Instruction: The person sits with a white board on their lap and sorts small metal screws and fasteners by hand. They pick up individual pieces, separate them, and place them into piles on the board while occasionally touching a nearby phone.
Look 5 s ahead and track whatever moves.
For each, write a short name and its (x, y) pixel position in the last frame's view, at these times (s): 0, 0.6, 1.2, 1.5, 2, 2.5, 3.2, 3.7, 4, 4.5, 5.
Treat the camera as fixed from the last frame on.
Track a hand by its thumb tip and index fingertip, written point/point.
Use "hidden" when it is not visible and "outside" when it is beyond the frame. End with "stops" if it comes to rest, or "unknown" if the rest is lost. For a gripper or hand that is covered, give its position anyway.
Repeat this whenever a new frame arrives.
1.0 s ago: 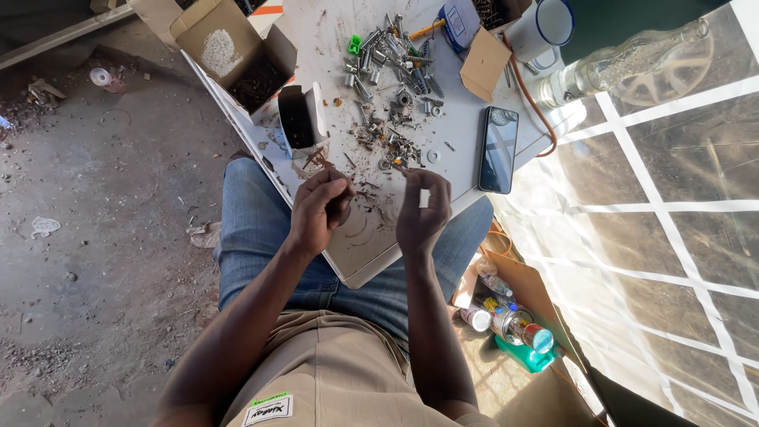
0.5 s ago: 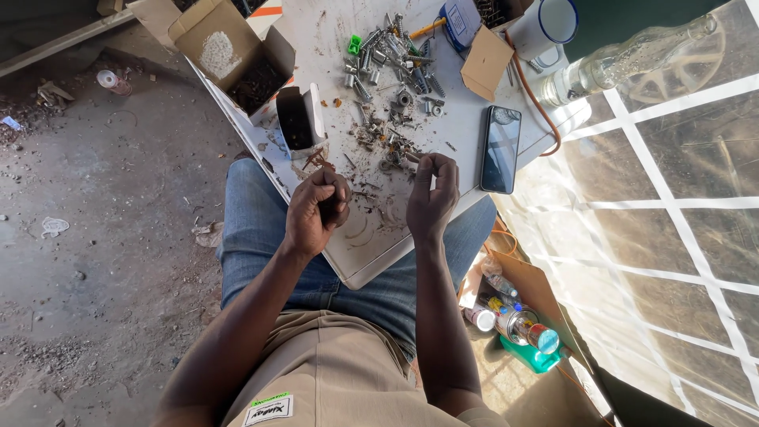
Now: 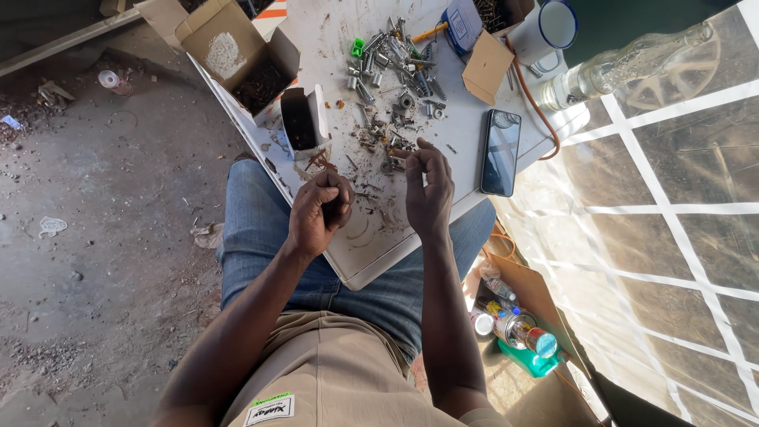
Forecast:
handful of dark screws: (331, 210) (329, 208) (329, 208) (328, 208) (328, 210) hidden hidden (328, 201) (333, 199) (297, 188) (251, 174)
small thin screw: hidden hidden hidden hidden hidden (387, 165) (363, 184) hidden hidden hidden hidden
small thin screw: hidden hidden hidden hidden hidden hidden hidden hidden (394, 160) (374, 173) hidden
left hand: (338, 194)/(343, 197) (338, 192)/(343, 197) (339, 192)/(343, 197) (338, 191)/(343, 195) (338, 191)/(343, 197) (349, 163)/(365, 172) (350, 173)/(363, 184) (334, 180)/(347, 180) (336, 169)/(353, 179) (363, 170)/(368, 178) (229, 139)/(256, 147)
right hand: (411, 155)/(407, 164) (418, 148)/(413, 155) (405, 149)/(405, 157) (414, 149)/(415, 156) (402, 153)/(406, 159) (398, 157)/(401, 164) (370, 180)/(374, 185) (410, 159)/(413, 164) (398, 152)/(402, 157) (381, 169)/(386, 174) (399, 165)/(397, 172)

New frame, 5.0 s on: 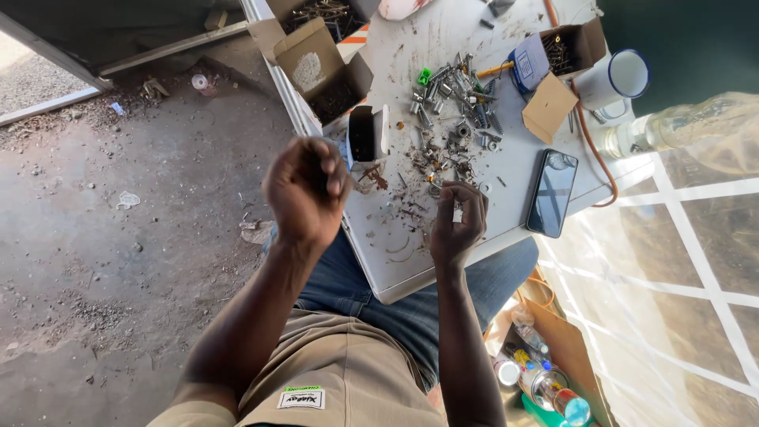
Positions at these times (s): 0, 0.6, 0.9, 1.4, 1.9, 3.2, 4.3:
thin metal nail: hidden hidden hidden (469, 193) (471, 204) (486, 196) hidden
left hand: (300, 143)/(322, 153) (337, 89)/(377, 94) (345, 96)/(390, 94) (350, 174)/(373, 125) (399, 209)/(397, 198) (420, 226)/(426, 232) (391, 222)/(394, 228)
right hand: (448, 187)/(444, 193) (452, 190)/(448, 197) (453, 191)/(448, 196) (482, 199)/(472, 199) (495, 205)/(487, 205) (501, 203)/(489, 205) (457, 188)/(469, 187)

